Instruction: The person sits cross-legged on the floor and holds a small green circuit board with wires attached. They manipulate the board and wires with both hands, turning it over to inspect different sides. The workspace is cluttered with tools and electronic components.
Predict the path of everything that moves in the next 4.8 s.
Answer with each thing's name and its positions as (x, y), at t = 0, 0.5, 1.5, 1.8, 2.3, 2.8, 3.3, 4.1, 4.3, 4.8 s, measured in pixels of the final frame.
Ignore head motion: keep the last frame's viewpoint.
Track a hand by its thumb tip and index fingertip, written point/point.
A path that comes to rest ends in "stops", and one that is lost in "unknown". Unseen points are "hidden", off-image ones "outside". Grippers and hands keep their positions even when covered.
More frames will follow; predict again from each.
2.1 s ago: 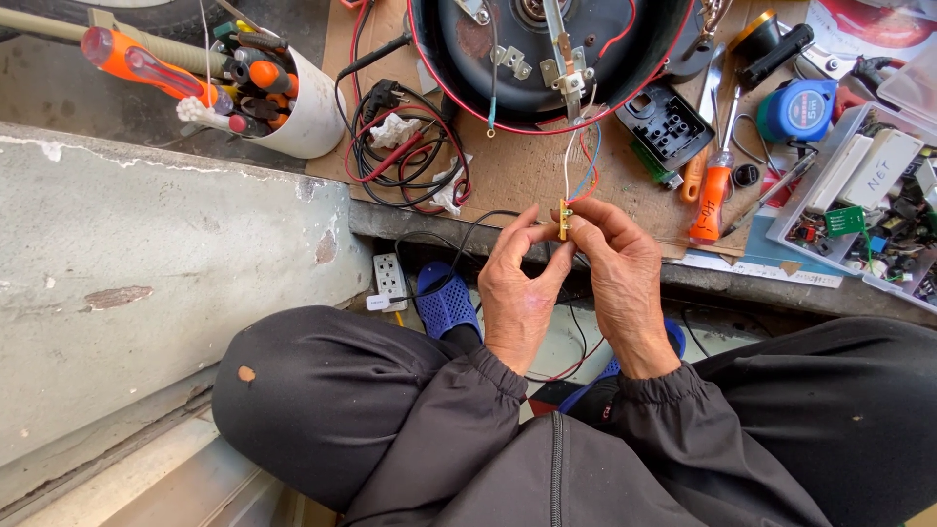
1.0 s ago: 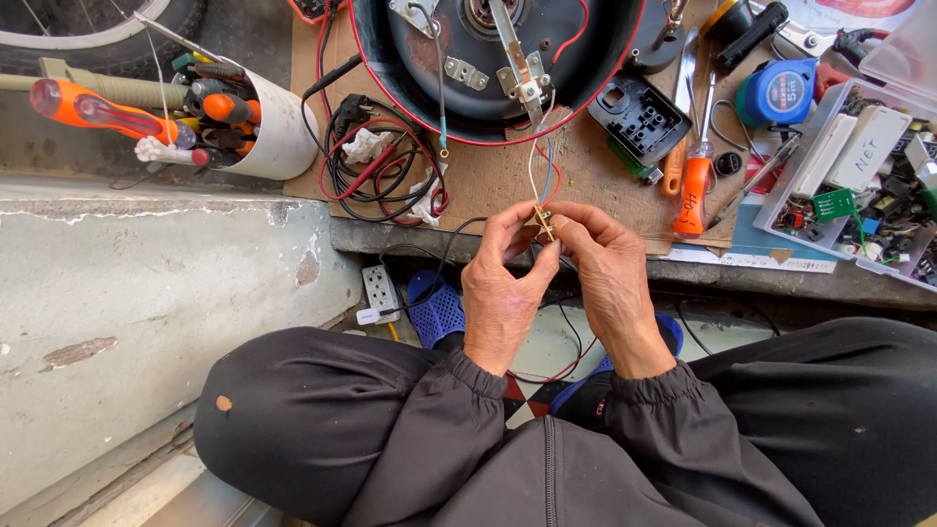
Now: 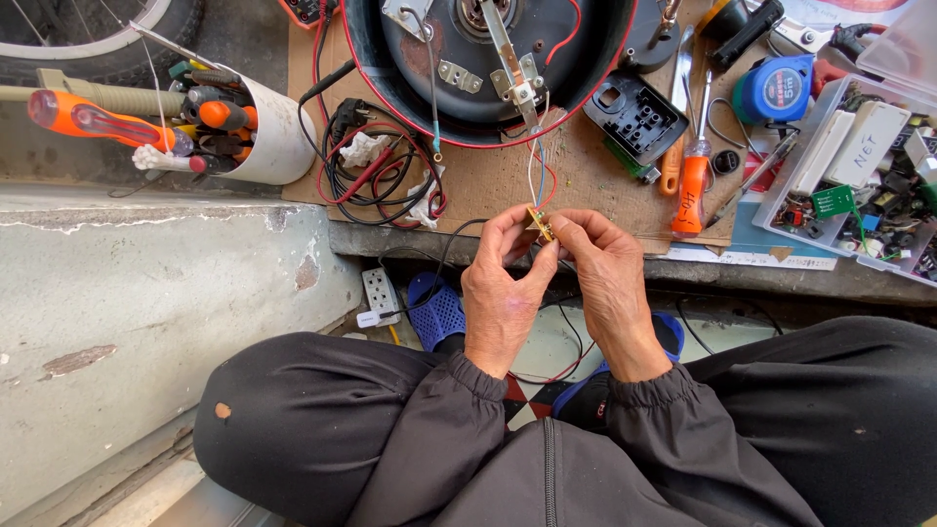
left hand: (557, 248)/(529, 209) (556, 247)/(530, 207) (555, 248)/(531, 207) (555, 246)/(531, 209) (555, 247)/(528, 208) (555, 246)/(528, 208) (555, 249)/(536, 208) (555, 247)/(540, 203) stops
right hand: (554, 222)/(549, 216) (556, 223)/(549, 220) (554, 224)/(549, 225) (555, 224)/(548, 226) (555, 224)/(548, 224) (556, 224)/(548, 227) (556, 217)/(550, 227) (569, 217)/(563, 219) stops

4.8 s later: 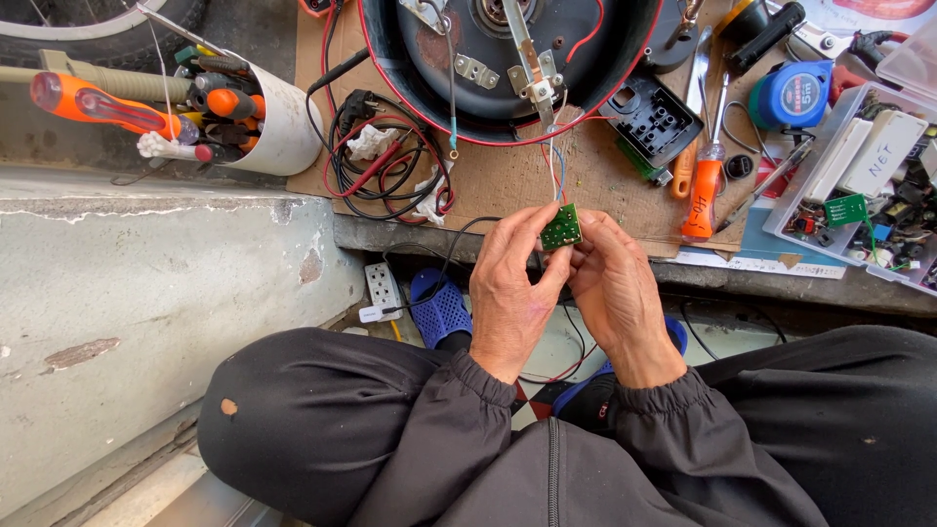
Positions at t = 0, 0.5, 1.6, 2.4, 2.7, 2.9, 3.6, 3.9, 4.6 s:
small green and yellow circuit board with wires: (561, 227) (555, 227) (536, 216) (534, 215) (536, 214) (533, 214) (533, 216) (521, 208) (505, 198)
left hand: (569, 248)/(559, 200) (567, 249)/(552, 198) (526, 232)/(523, 207) (525, 231)/(523, 210) (525, 232)/(523, 210) (524, 231)/(522, 209) (521, 229)/(522, 209) (509, 224)/(511, 204) (496, 205)/(495, 186)
right hand: (584, 216)/(574, 220) (579, 222)/(563, 213) (573, 257)/(569, 231) (578, 252)/(572, 231) (578, 252)/(572, 232) (574, 252)/(569, 233) (571, 254)/(563, 237) (580, 250)/(572, 232) (546, 210)/(554, 199)

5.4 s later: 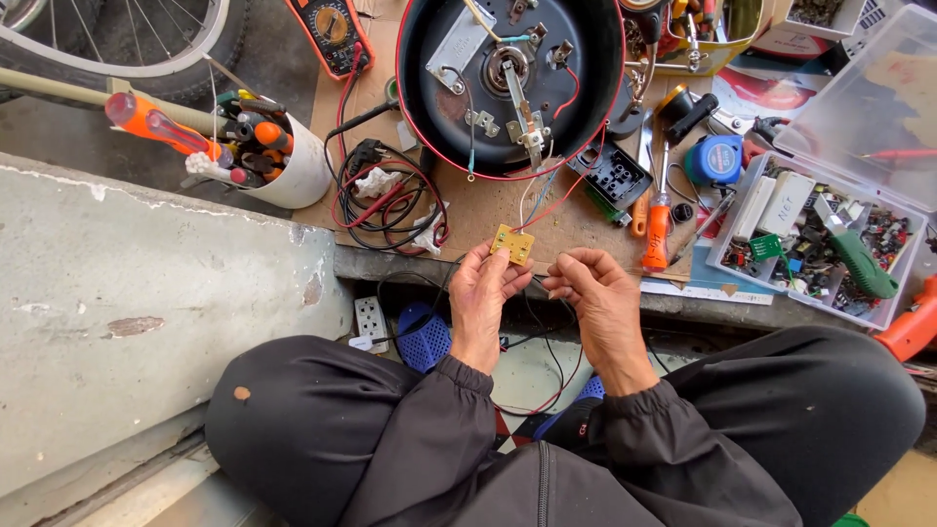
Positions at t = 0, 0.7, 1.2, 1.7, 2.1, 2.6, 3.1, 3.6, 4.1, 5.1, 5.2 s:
small green and yellow circuit board with wires: (512, 244) (523, 246) (526, 244) (527, 248) (530, 247) stops
tiny electronic component with wire leads: (543, 266) (559, 260) (562, 256) (563, 255) (566, 254) (566, 253) (566, 254) (569, 250) (569, 251) (564, 260) (565, 258)
left hand: (503, 250)/(504, 239) (516, 253)/(515, 240) (511, 247)/(511, 232) (510, 247)/(516, 237) (513, 248)/(519, 241) (516, 248)/(522, 241) (516, 248)/(522, 241) (516, 248)/(522, 241) (516, 249)/(522, 238) stops
right hand: (564, 259)/(568, 255) (573, 257)/(569, 251) stops

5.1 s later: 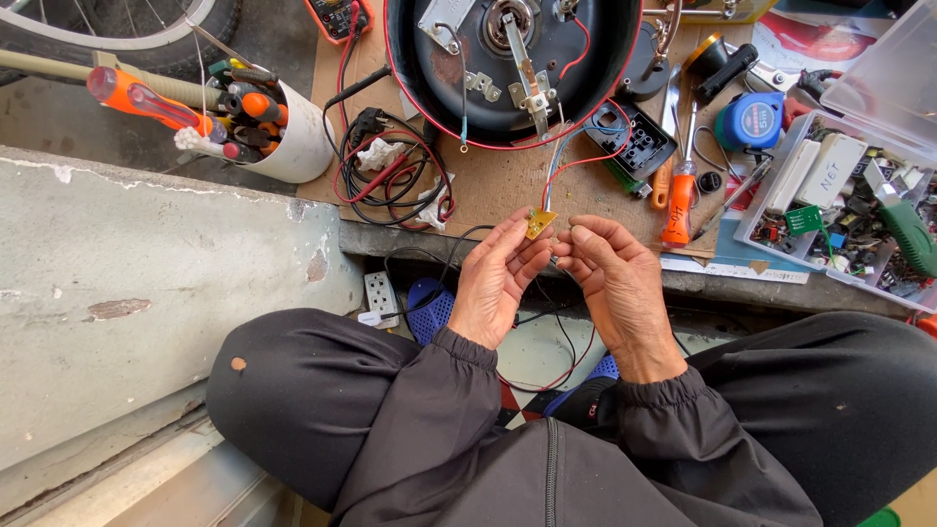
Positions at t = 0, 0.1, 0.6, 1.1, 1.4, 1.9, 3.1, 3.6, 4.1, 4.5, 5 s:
small green and yellow circuit board with wires: (539, 224) (537, 223) (528, 219) (532, 220) (531, 219) (534, 221) (536, 221) (536, 223) (523, 220) (510, 219) (509, 219)
tiny electronic component with wire leads: (567, 234) (567, 233) (555, 234) (549, 226) (546, 229) (547, 230) (547, 231) (547, 233) hidden hidden hidden
left hand: (520, 223)/(526, 209) (516, 222)/(522, 207) (524, 229)/(509, 197) (531, 228)/(522, 206) (532, 231)/(524, 210) (535, 234)/(526, 211) (535, 235)/(528, 210) (536, 235)/(532, 211) (522, 235)/(518, 215) (513, 231)/(505, 214) (512, 230)/(502, 212)
right hand: (582, 229)/(578, 218) (581, 230)/(578, 218) (567, 231)/(568, 221) (556, 226)/(561, 211) (556, 227)/(573, 202) (552, 230)/(571, 203) (553, 228)/(572, 204) (552, 229)/(570, 205) (550, 229)/(565, 207) (556, 218)/(559, 205) (555, 219)/(557, 207)

